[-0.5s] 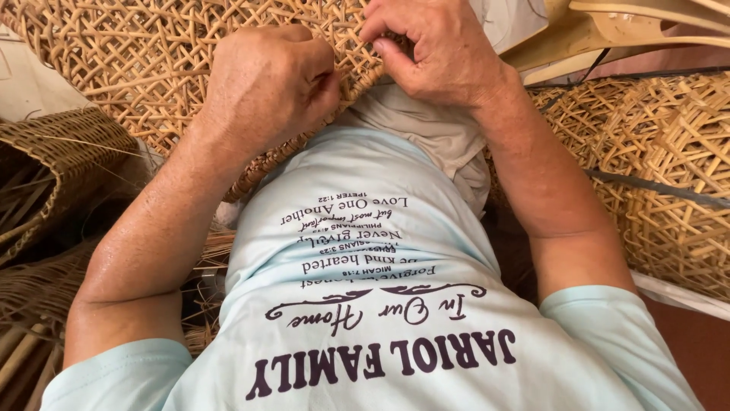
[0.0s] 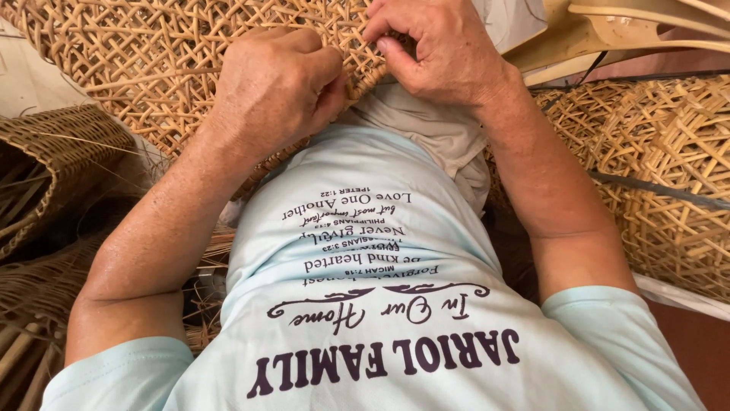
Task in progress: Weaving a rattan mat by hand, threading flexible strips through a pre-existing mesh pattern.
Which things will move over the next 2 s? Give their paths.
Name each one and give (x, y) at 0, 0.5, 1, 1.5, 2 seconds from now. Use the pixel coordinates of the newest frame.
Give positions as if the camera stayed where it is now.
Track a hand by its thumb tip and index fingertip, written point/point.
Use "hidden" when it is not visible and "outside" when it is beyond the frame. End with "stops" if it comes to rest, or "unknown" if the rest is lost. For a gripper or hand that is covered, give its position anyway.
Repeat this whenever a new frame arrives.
left hand: (335, 71)/(322, 77) (346, 75)/(334, 76) (330, 73)/(321, 76) (339, 90)/(322, 82) (341, 86)/(326, 83)
right hand: (390, 45)/(373, 36) (391, 47)/(373, 37) (391, 46)/(374, 36) (391, 45)/(373, 44) (373, 57)/(378, 54)

